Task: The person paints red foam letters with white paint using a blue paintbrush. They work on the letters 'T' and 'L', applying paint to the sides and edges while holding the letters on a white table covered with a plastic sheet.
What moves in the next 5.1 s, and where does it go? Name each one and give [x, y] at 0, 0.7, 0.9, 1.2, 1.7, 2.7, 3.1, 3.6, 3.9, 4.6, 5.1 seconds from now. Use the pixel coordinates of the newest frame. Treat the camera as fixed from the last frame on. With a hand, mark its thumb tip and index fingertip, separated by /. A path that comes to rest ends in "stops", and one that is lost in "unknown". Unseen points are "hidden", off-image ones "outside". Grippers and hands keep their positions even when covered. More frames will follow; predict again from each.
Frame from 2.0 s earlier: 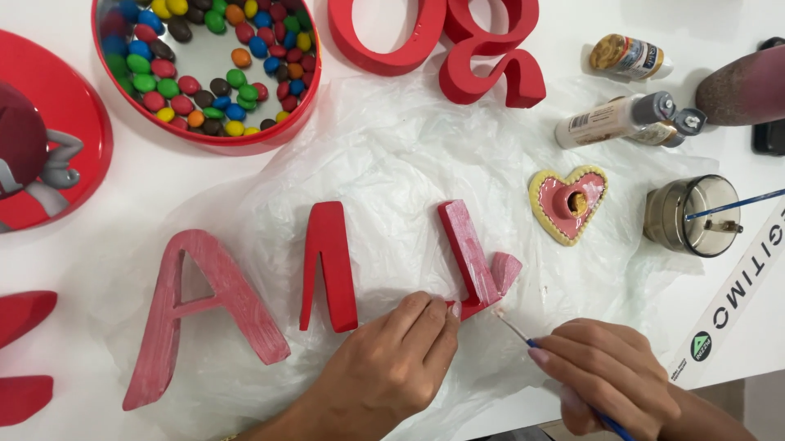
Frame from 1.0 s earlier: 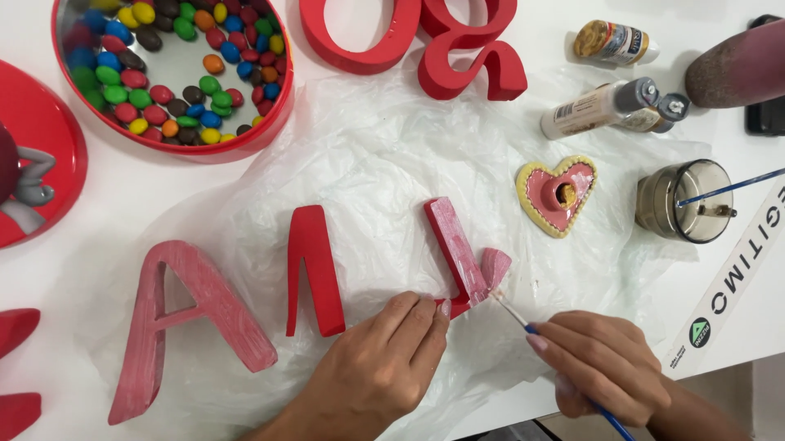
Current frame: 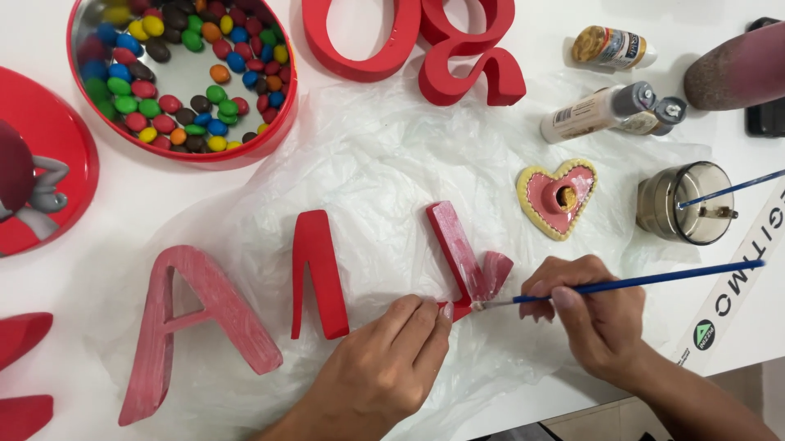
blue paintbrush: [617, 284] [630, 284] [626, 272] [613, 261] [616, 229] [621, 199] [607, 177] [614, 164] [588, 167] [612, 166] [634, 223]
right hand: [564, 283]/[544, 286] [564, 280]/[541, 279] [564, 271]/[544, 271] [558, 255]/[537, 260] [557, 235]/[535, 241] [548, 207]/[525, 218] [546, 191]/[522, 201] [540, 180]/[515, 190] [525, 175]/[496, 196] [545, 178]/[517, 189] [556, 230]/[530, 242]

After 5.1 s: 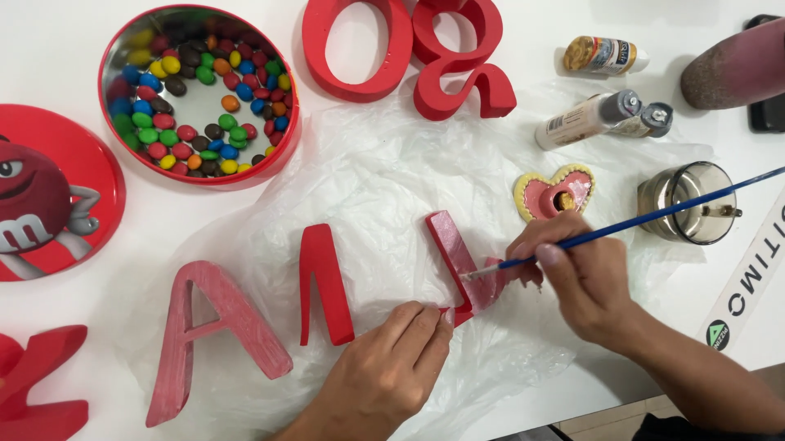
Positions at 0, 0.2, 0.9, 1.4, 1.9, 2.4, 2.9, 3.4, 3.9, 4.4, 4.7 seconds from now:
blue paintbrush: [619, 227] [621, 225] [643, 256] [671, 250] [567, 304] [670, 275] [779, 327] outside [690, 423] outside [644, 437]
red foam letter T: [465, 273] [467, 276] [470, 278] [475, 277] [471, 273] [472, 275] [502, 280] [515, 295] [503, 290] stops
left hand: [434, 325]/[443, 320] [435, 323]/[445, 320] [441, 328]/[448, 321] [444, 330]/[449, 325] [444, 328]/[447, 324] [443, 329]/[447, 324] [467, 347]/[466, 310] [488, 361]/[477, 326] [476, 354]/[466, 320] [473, 359]/[462, 323] [473, 359]/[460, 324]
right hand: [545, 235]/[522, 247] [557, 236]/[535, 249] [582, 265]/[557, 271] [608, 254]/[582, 259] [513, 290]/[522, 291] [635, 277]/[608, 280] [721, 332]/[692, 316] [754, 372]/[715, 348] [640, 399]/[611, 365] [602, 415]/[620, 412] [605, 410]/[600, 394]

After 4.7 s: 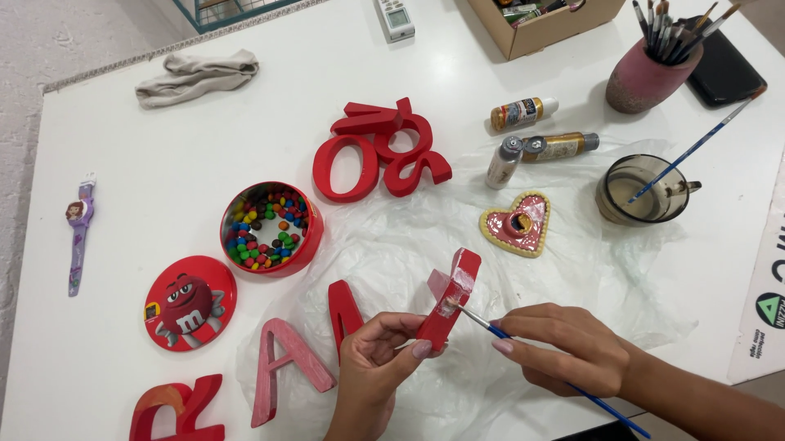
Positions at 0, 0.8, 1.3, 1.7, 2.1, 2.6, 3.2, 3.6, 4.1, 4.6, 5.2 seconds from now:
blue paintbrush: [548, 370] [578, 369] [554, 378] [587, 375] [617, 331] [604, 365] [520, 401] [610, 355] [638, 297] [637, 263] [564, 382]
right hand: [520, 357]/[502, 341] [536, 343]/[522, 338] [504, 357]/[495, 344] [532, 349]/[513, 344] [559, 332]/[543, 313] [551, 357]/[526, 330] [490, 391]/[499, 366] [537, 340]/[512, 332] [558, 306]/[534, 294] [576, 281]/[546, 277] [541, 381]/[533, 363]

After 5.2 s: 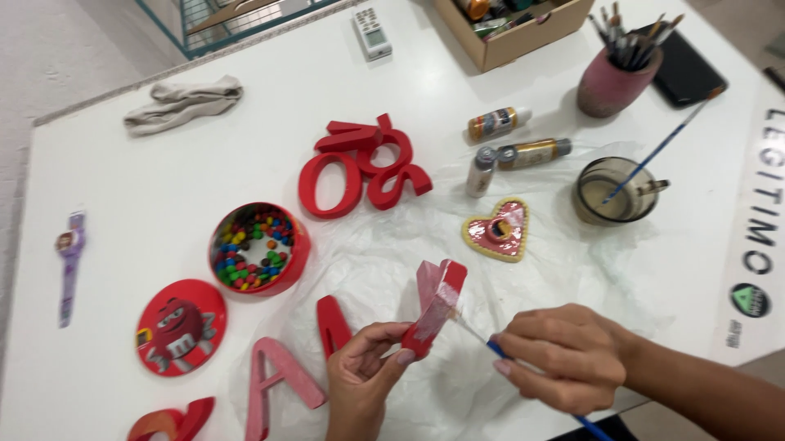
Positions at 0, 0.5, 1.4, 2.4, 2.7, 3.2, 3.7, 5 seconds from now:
blue paintbrush: [536, 382] [574, 368] [577, 217] [657, 302] [644, 315] [631, 316] [625, 330] [565, 320]
red foam letter T: [433, 303] [403, 310] [419, 304] [437, 299] [436, 312] [440, 304] stops
left hand: [411, 347]/[408, 328] [388, 359]/[388, 329] [394, 344]/[391, 320] [445, 347]/[440, 332] [440, 353]/[437, 340] [444, 353]/[434, 323] [433, 368]/[486, 270] [443, 358]/[435, 277]
right hand: [514, 382]/[507, 365] [568, 357]/[556, 343] [552, 216]/[544, 212] [621, 300]/[622, 292] [608, 310]/[609, 303] [591, 312]/[591, 305] [580, 323]/[585, 314] [536, 307]/[528, 298]

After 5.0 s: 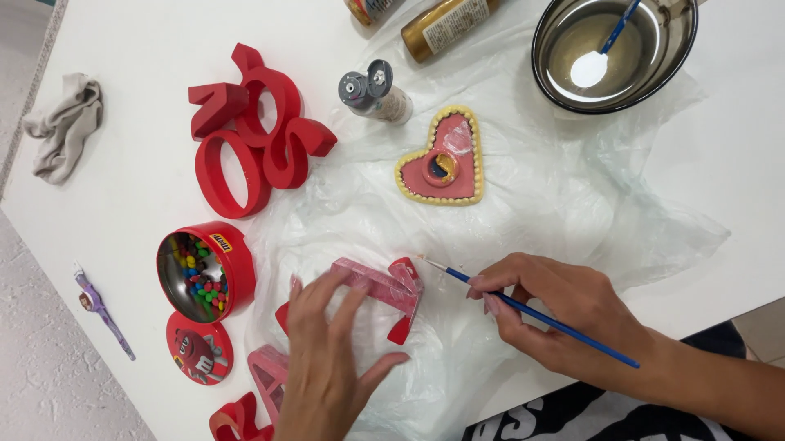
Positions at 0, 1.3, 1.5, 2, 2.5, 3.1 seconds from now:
blue paintbrush: [530, 311] [539, 401] [476, 408] outside outside outside
red foam letter T: [386, 290] [367, 290] stops
left hand: [409, 354]/[359, 287] [362, 353]/[356, 328] [365, 359]/[358, 336] [366, 363]/[354, 343] stops
right hand: [489, 298]/[476, 291] [529, 396]/[502, 378] [473, 406]/[448, 400] [454, 435]/[430, 424] outside [447, 435]/[424, 431]

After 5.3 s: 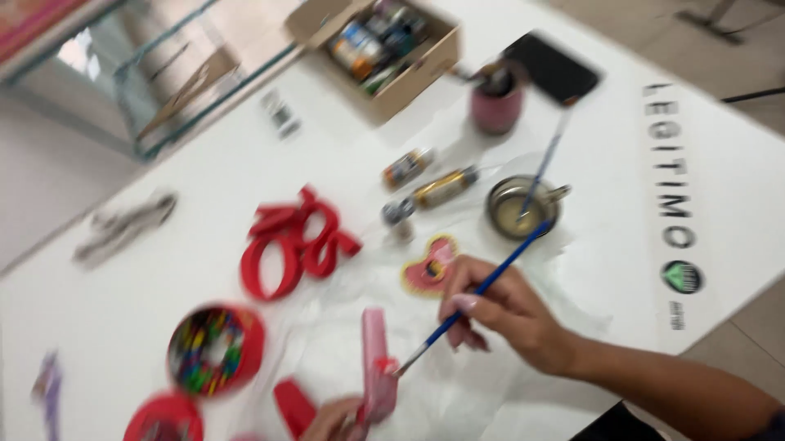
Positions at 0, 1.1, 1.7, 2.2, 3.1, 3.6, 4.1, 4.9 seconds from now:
blue paintbrush: [473, 298] [458, 284] [494, 332] [498, 342] [514, 339] [513, 354] [472, 293] [554, 268]
left hand: [364, 425]/[364, 405] [372, 426]/[370, 403] [372, 426]/[369, 402] [373, 426]/[372, 403] [374, 426]/[373, 403] [374, 428]/[373, 404] [377, 429]/[375, 404] [384, 429]/[375, 404]
right hand: [453, 301]/[446, 319] [433, 294]/[434, 321] [454, 340]/[444, 350] [459, 348]/[445, 356] [478, 342]/[467, 349] [478, 358]/[459, 354] [453, 302]/[451, 326] [515, 261]/[509, 263]

